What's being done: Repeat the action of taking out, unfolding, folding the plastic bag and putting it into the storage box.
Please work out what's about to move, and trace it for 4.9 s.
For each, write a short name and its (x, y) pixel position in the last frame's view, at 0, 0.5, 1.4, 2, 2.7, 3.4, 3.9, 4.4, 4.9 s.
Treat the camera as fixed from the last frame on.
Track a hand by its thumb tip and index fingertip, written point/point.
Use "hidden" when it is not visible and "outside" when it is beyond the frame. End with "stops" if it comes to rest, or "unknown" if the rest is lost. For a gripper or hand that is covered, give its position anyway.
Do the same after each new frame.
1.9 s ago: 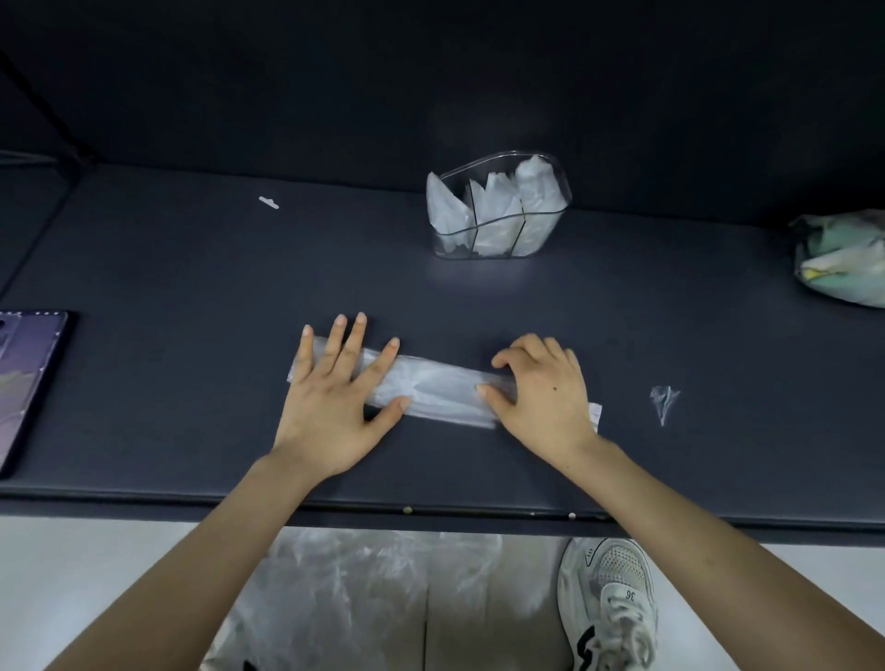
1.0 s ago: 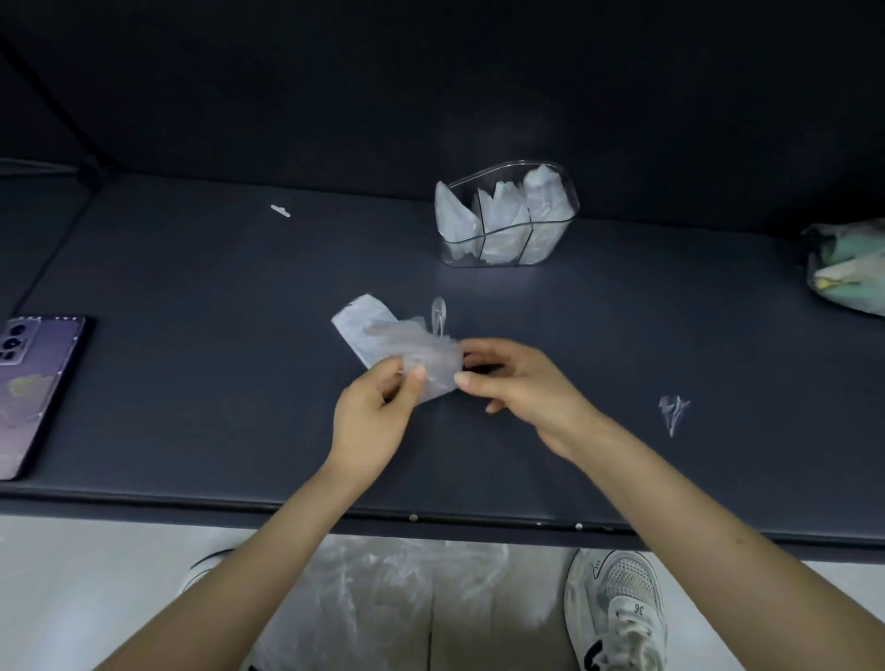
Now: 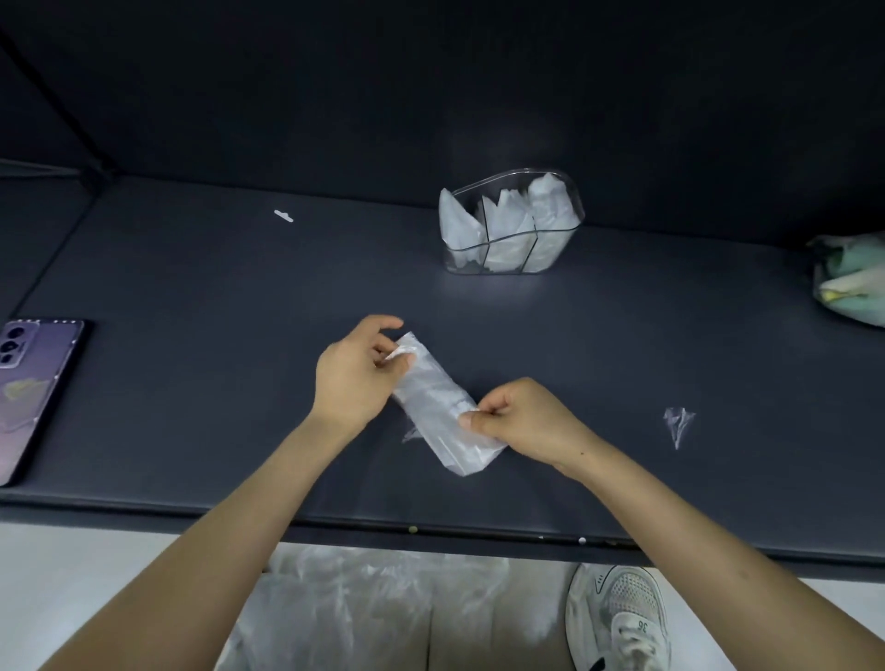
translucent plastic bag: (441, 405) (448, 424) (444, 424) (442, 423) (439, 405) (433, 401) (443, 391) (451, 347) (527, 215)
left hand: (408, 350)/(399, 320) (414, 381)/(417, 357) (426, 430)/(417, 384) (424, 431)/(415, 385) (406, 398)/(399, 360) (423, 396)/(431, 386) (396, 354)/(428, 361) (441, 353)/(434, 333) (443, 201)/(425, 203)
right hand: (459, 415)/(484, 437) (471, 417)/(495, 435) (468, 453)/(480, 395) (476, 420)/(487, 382) (492, 391)/(503, 389) (448, 386)/(442, 375) (460, 369)/(459, 357) (487, 328)/(471, 319) (537, 207)/(543, 210)

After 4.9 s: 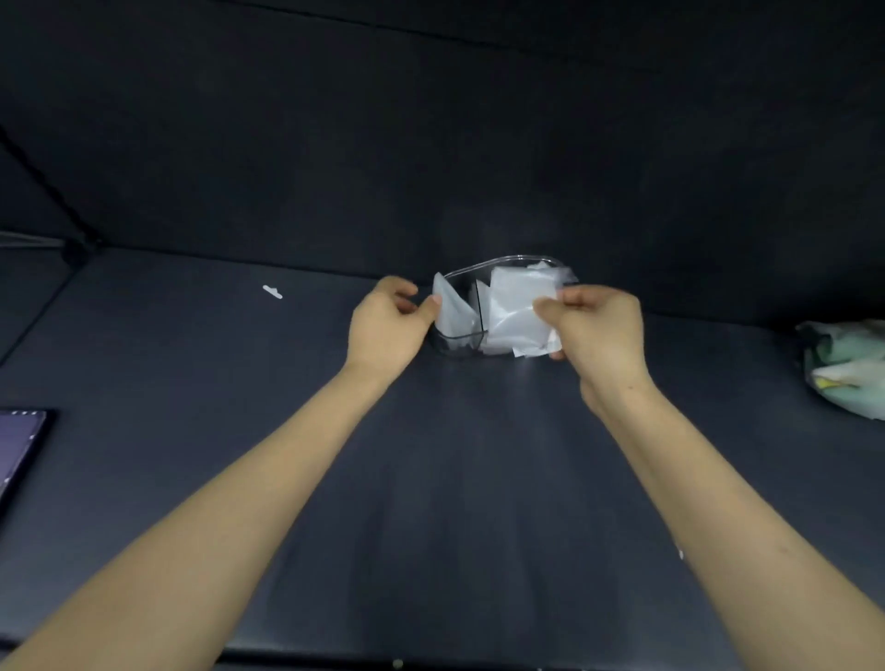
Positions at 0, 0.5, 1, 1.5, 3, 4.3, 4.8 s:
translucent plastic bag: (523, 311) (495, 286) (474, 346) (488, 370) hidden hidden hidden
clear plastic storage box: (498, 310) (493, 314) (512, 337) (522, 345) (524, 338) stops
left hand: (437, 291)/(418, 289) (445, 298)/(435, 265) (452, 362)/(446, 339) (462, 376)/(458, 348) (337, 520)/(337, 469) outside/(456, 510) (545, 618)/(498, 560)
right hand: (533, 303)/(540, 309) (520, 283)/(522, 291) (496, 325)/(489, 332) (471, 391)/(484, 363) outside (512, 417)/(523, 431) outside

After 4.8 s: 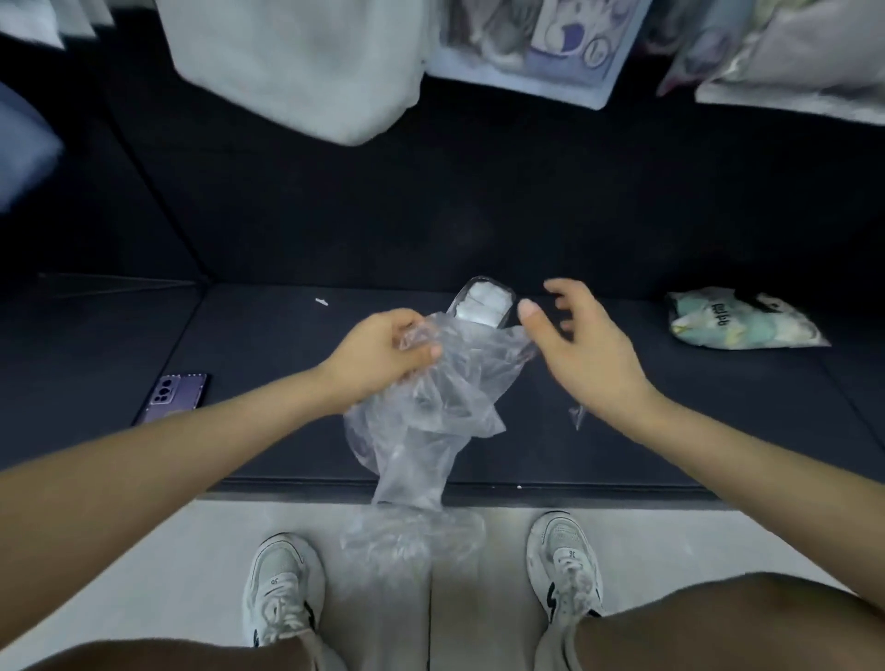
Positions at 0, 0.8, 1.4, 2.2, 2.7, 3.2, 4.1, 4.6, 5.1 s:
translucent plastic bag: (431, 401) (483, 486) (499, 459) (431, 452) (425, 462) (431, 432) (395, 404) (388, 390) (380, 374)
left hand: (445, 351)/(434, 346) (477, 440)/(464, 393) (444, 454)/(437, 453) (386, 407)/(391, 412) (452, 420)/(438, 376) (384, 351)/(392, 351) (321, 320)/(324, 338) (326, 313)/(339, 339) (325, 372)/(330, 385)
right hand: (523, 304)/(544, 282) (512, 400)/(507, 421) (543, 384)/(527, 404) (495, 405)/(488, 397) (448, 376)/(452, 388) (491, 389)/(505, 348) (493, 384)/(511, 396) (462, 357)/(469, 362) (440, 346)/(470, 322)

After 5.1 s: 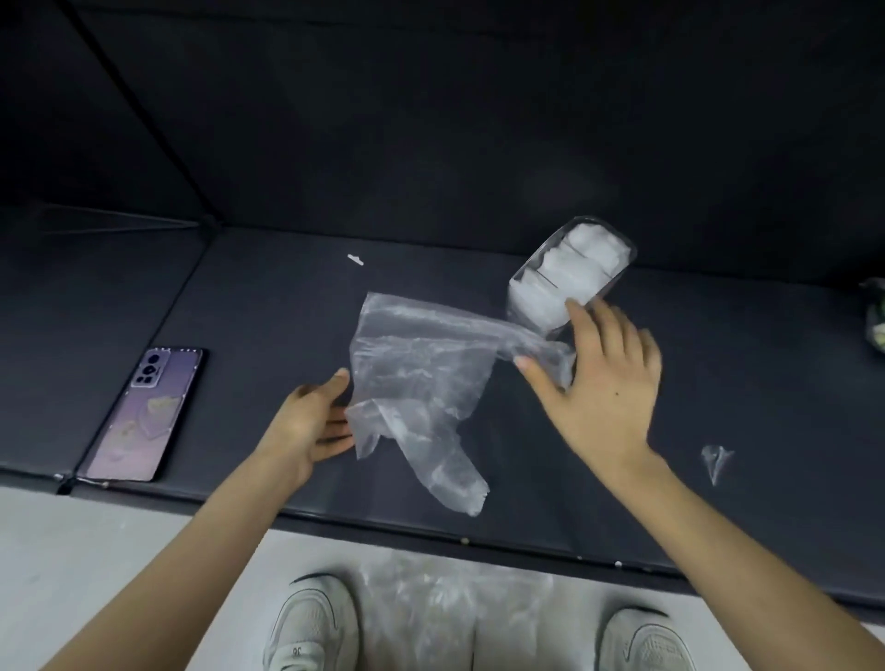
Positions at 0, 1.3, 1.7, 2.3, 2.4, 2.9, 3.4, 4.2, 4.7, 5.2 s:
translucent plastic bag: (426, 380) (442, 390) (441, 406) (437, 412) (442, 415) (430, 423) (427, 420) (458, 427) (463, 418) (486, 410)
left hand: (349, 367)/(357, 384) (351, 444)/(343, 436) (345, 467)/(335, 454) (411, 429)/(392, 391) (414, 431)/(395, 388) (408, 373)/(393, 326) (379, 413)/(389, 410) (375, 389)/(377, 408) (409, 402)/(405, 377) (438, 418)/(422, 369)
right hand: (522, 350)/(569, 313) (548, 469)/(547, 443) (586, 496)/(582, 454) (476, 457)/(485, 415) (495, 450)/(507, 411) (436, 370)/(449, 327) (437, 515)/(440, 498) (466, 402)/(477, 404) (470, 384)/(478, 387) (440, 422)/(448, 383)

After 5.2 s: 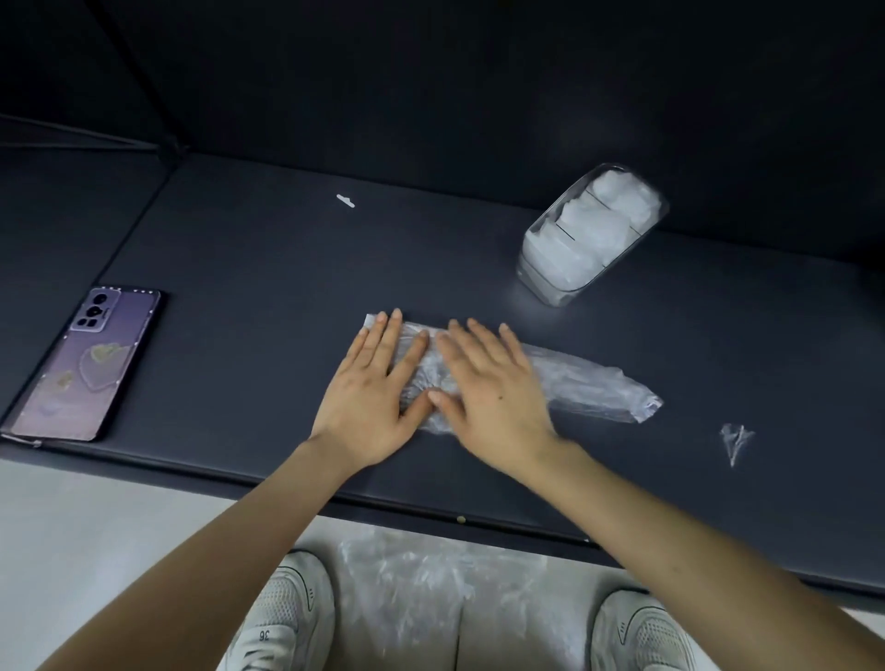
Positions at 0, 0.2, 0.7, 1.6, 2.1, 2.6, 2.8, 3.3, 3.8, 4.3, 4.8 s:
translucent plastic bag: (491, 376) (475, 385) (485, 380) (481, 374) (490, 379) (502, 384) (504, 384) (496, 393) (477, 341) (469, 360) (440, 388)
left hand: (436, 383)/(419, 327) (432, 384)/(420, 327) (431, 383)/(413, 313) (381, 335)/(370, 330) (452, 382)/(436, 334) (453, 385)/(439, 334) (454, 384)/(440, 334) (484, 404)/(479, 375) (480, 352)/(471, 395) (476, 406)/(471, 371) (411, 332)/(392, 305)
right hand: (439, 386)/(447, 345) (489, 403)/(503, 360) (476, 436)/(479, 432) (514, 353)/(521, 378) (529, 356)/(525, 354) (561, 395)/(563, 358) (594, 373)/(602, 347) (542, 389)/(553, 397) (558, 338)/(540, 325) (492, 371)/(493, 380) (467, 405)/(482, 412)

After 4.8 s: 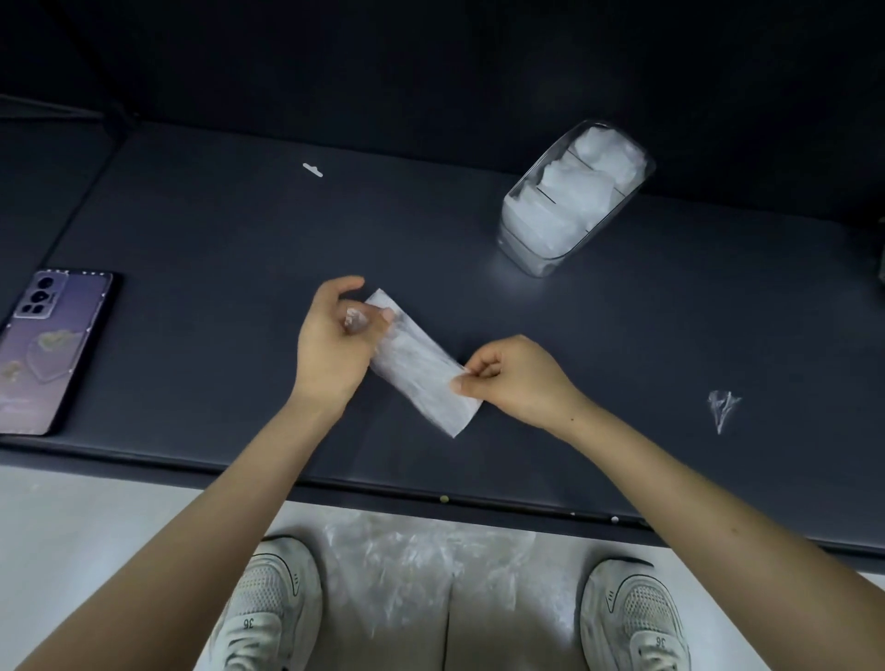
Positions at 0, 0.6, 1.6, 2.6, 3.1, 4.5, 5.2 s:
translucent plastic bag: (419, 365) (443, 374) (448, 372) (463, 345) (472, 338) (587, 159) (540, 231)
left hand: (386, 307)/(365, 280) (443, 369)/(443, 334) (411, 347)/(408, 308) (460, 342)/(456, 328) (450, 313)/(464, 327) (539, 245)/(536, 199) (519, 259)/(515, 237)
right hand: (448, 382)/(463, 389) (486, 376)/(483, 367) (522, 381)/(537, 381) (480, 344)/(486, 331) (485, 335)/(481, 318) (622, 152)/(617, 145) (554, 233)/(553, 221)

